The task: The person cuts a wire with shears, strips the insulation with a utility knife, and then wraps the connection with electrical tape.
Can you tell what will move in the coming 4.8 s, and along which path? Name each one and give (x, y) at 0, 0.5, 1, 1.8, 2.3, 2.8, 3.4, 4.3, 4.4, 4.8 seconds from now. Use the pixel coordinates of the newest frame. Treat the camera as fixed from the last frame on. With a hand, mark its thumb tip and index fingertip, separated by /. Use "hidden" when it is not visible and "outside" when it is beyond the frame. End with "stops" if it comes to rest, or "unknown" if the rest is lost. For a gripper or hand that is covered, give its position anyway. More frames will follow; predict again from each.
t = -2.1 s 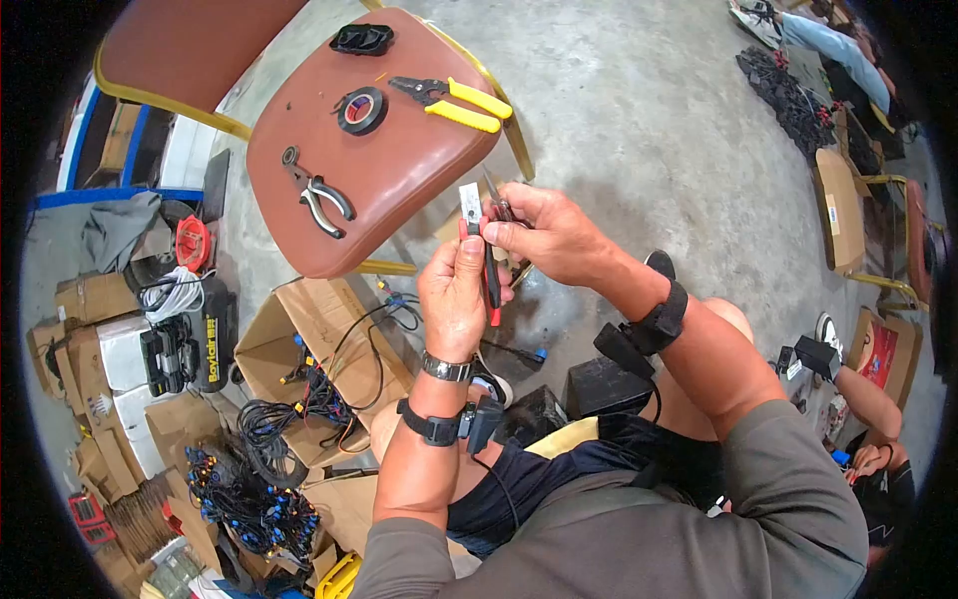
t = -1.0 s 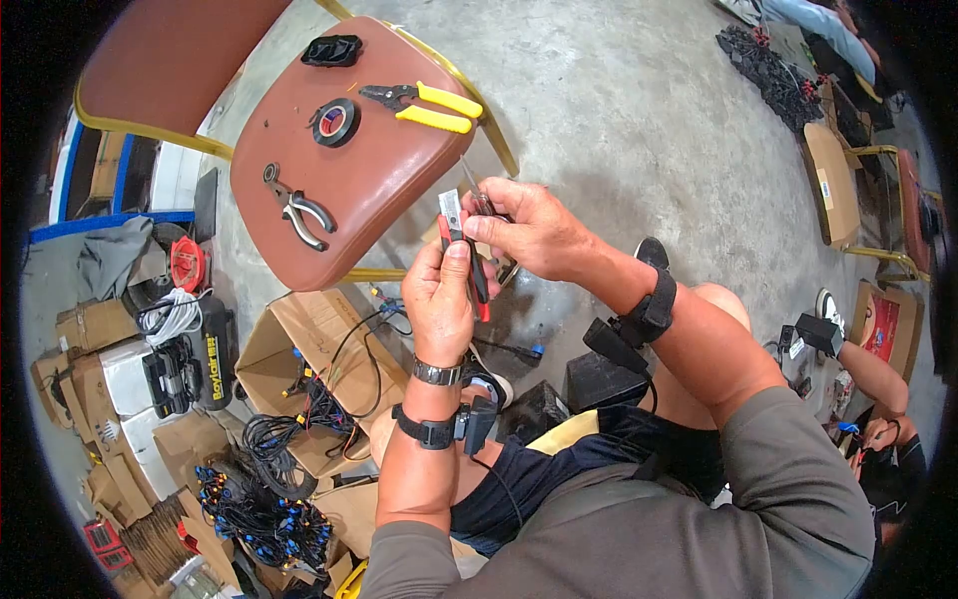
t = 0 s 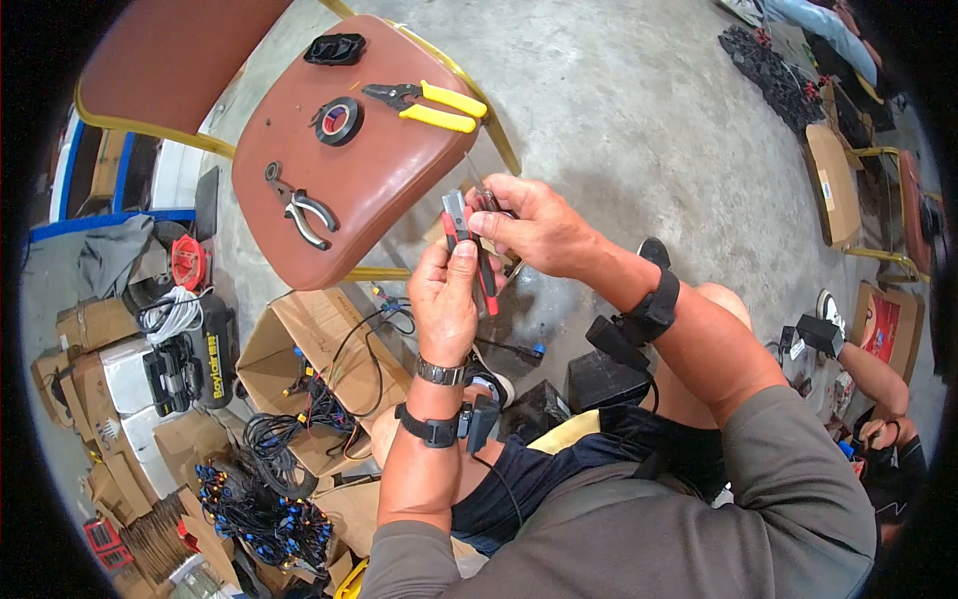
red and black utility knife: (472, 253) (468, 251) (467, 251) (465, 252) (464, 251) (464, 250) (463, 247) (389, 203) (376, 204) (345, 182)
small metal scissors: (486, 196) (481, 194) (481, 193) (481, 195) (481, 196) (480, 200) (479, 198) (464, 176) (458, 177) (443, 179)
left hand: (467, 244)/(475, 229) (469, 245)/(473, 230) (468, 243)/(473, 228) (467, 240)/(474, 234) (465, 238)/(476, 239) (460, 237)/(475, 247) (455, 231)/(477, 251) (385, 205)/(362, 178) (366, 206)/(347, 182) (364, 198)/(316, 170)
right hand: (473, 220)/(469, 219) (470, 217)/(465, 217) (470, 218)/(466, 217) (472, 220)/(473, 223) (472, 224)/(473, 226) (471, 226)/(474, 232) (470, 222)/(467, 223) (477, 193)/(449, 171) (473, 197)/(447, 175) (461, 189)/(441, 181)

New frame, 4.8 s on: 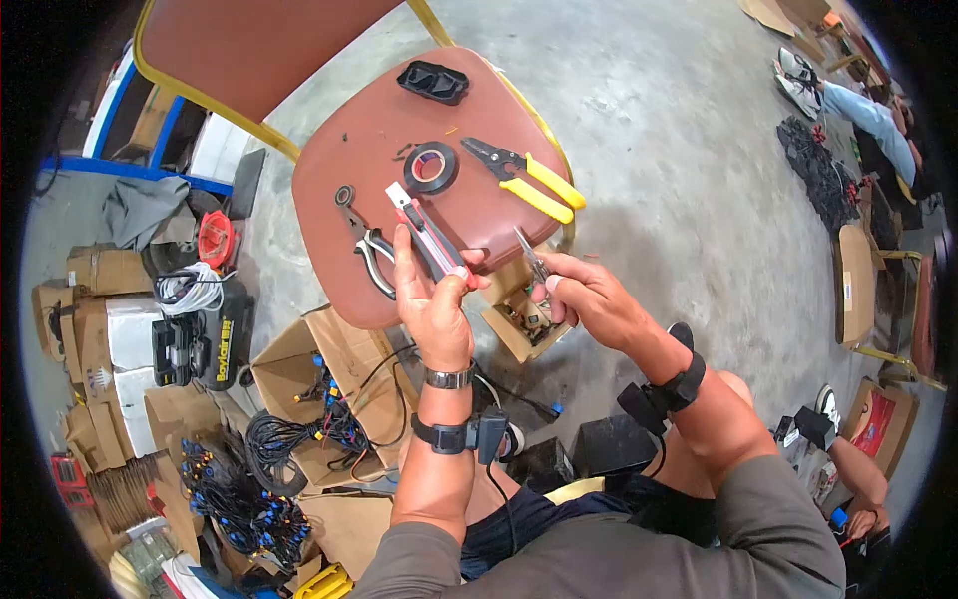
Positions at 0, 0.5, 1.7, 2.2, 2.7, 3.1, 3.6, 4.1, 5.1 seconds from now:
red and black utility knife: (433, 240) (418, 220) (425, 237) stops
small metal scissors: (536, 267) (531, 263) (501, 295) (474, 347) (482, 391) (513, 391) (531, 367) (521, 354) (508, 354)
left hand: (459, 270)/(407, 223) (451, 250)/(403, 210) (484, 301)/(482, 287) (459, 344)/(463, 332) (463, 379)/(478, 365) (501, 373)/(507, 363) (512, 348)/(519, 344) (497, 331)/(499, 321) (484, 328)/(486, 325)
right hand: (554, 284)/(530, 265) (551, 292)/(521, 254) (518, 313)/(492, 290) (501, 358)/(479, 347) (509, 420)/(489, 406) (531, 417)/(526, 404) (546, 392)/(539, 362) (542, 370)/(534, 347) (525, 381)/(519, 351)

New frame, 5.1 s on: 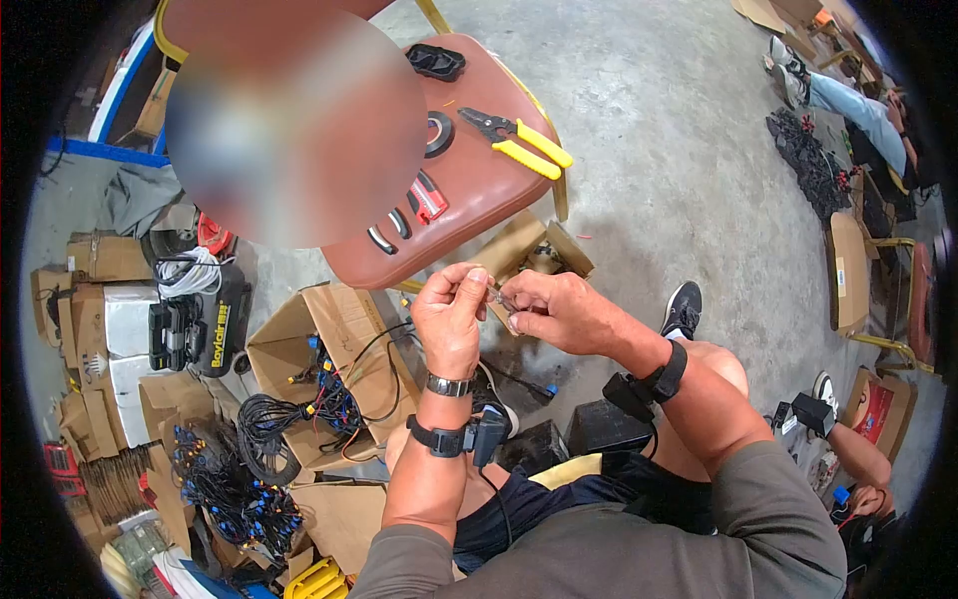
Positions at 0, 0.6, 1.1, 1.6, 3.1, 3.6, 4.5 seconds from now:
small metal scissors: (500, 298) (504, 297) (518, 274) (544, 266) (550, 227) (521, 307) (525, 311)
left hand: (477, 270)/(478, 269) (477, 268)/(479, 267) (397, 235)/(426, 243) (430, 135)/(422, 133) (474, 198)/(472, 190) (473, 294)/(464, 270) (499, 300)/(479, 252)
right hand: (517, 325)/(511, 297) (522, 326)/(518, 302) (531, 306)/(527, 283) (561, 292)/(557, 270) (571, 262)/(565, 242) (541, 343)/(540, 309) (538, 342)/(535, 314)

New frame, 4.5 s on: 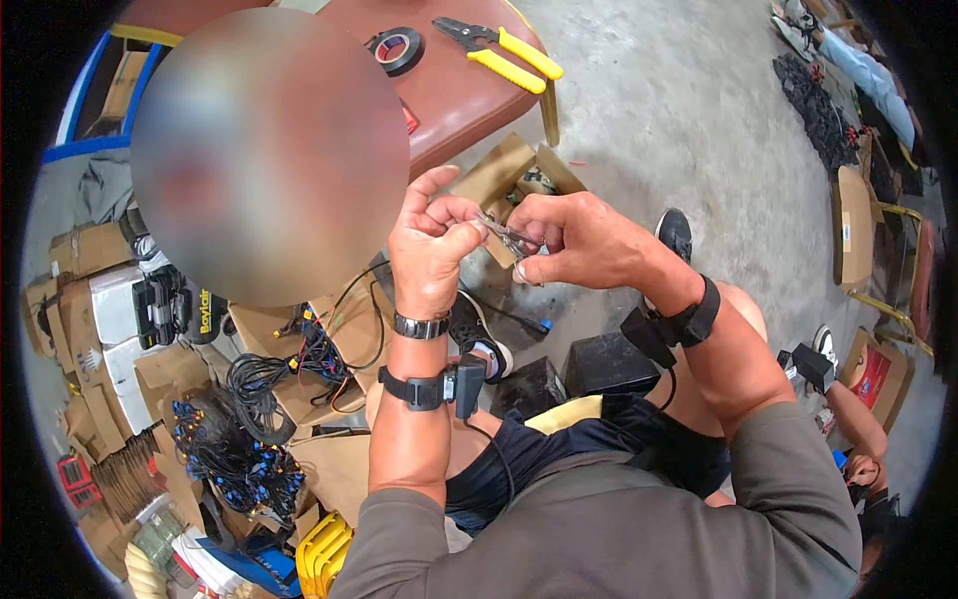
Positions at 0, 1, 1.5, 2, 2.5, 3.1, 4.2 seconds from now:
right hand: (528, 273)/(524, 241) (539, 273)/(538, 240) (536, 267)/(536, 236) (529, 275)/(536, 240) (531, 276)/(538, 244) (536, 275)/(544, 242) (532, 280)/(545, 247)

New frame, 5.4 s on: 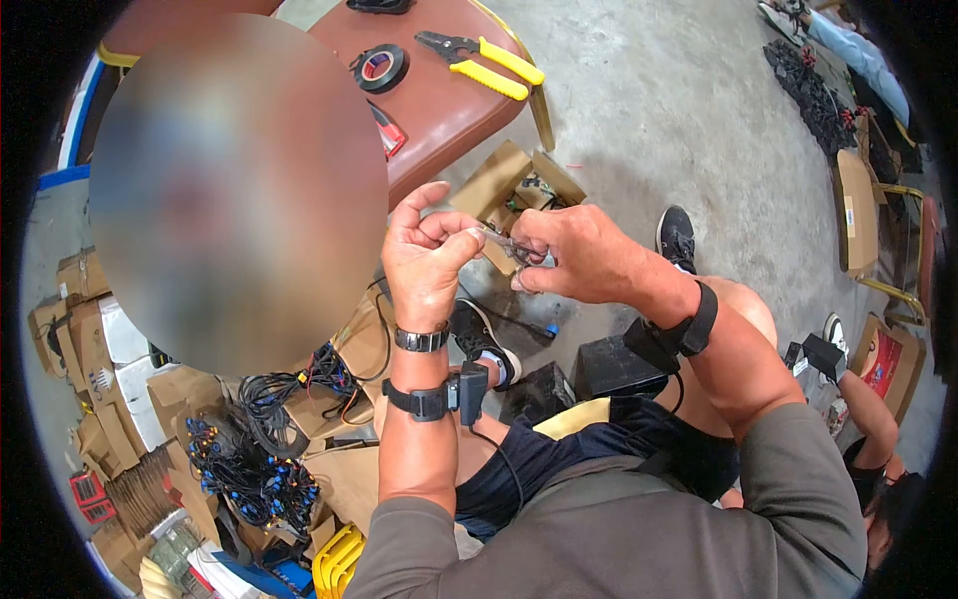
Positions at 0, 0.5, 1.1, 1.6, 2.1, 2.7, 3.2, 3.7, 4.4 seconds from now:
small metal scissors: (510, 247) (507, 246) (509, 249) (513, 254) (518, 226) (538, 174) (481, 221) (478, 213) (475, 202)
left hand: (477, 232)/(444, 188) (471, 228)/(441, 190) (476, 229)/(443, 187) (477, 232)/(444, 190) (471, 230)/(448, 194) (447, 219)/(442, 204) (515, 224)/(512, 202) (519, 209)/(526, 194) (495, 197)/(513, 187)
right hand: (525, 281)/(536, 246) (523, 280)/(533, 248) (519, 289)/(531, 250) (522, 290)/(540, 256) (528, 263)/(541, 233) (538, 207)/(549, 185) (508, 249)/(495, 226) (519, 235)/(510, 214) (493, 236)/(485, 214)

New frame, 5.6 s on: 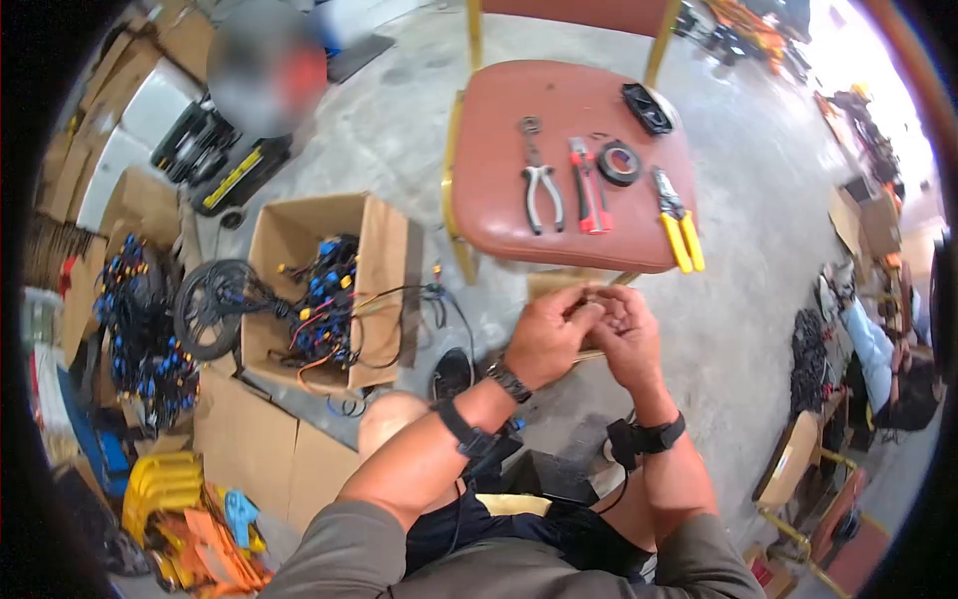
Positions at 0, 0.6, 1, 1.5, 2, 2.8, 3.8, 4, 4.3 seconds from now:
small metal scissors: (593, 302) (600, 302) (625, 315) (634, 305) (628, 303) (617, 300) (633, 327) (632, 318) (633, 304)
left hand: (598, 308)/(601, 294) (613, 315)/(608, 304) (608, 297)/(603, 287) (632, 316)/(629, 315) (630, 312)/(626, 306) (614, 304)/(609, 309) (634, 327)/(623, 320) (626, 323)/(620, 316) (631, 318)/(625, 313)
right hand: (591, 318)/(596, 292) (609, 330)/(611, 310) (628, 330)/(631, 311) (644, 321)/(647, 304) (643, 316)/(647, 301) (625, 339)/(635, 317) (628, 343)/(645, 329) (628, 336)/(642, 316) (637, 327)/(647, 307)

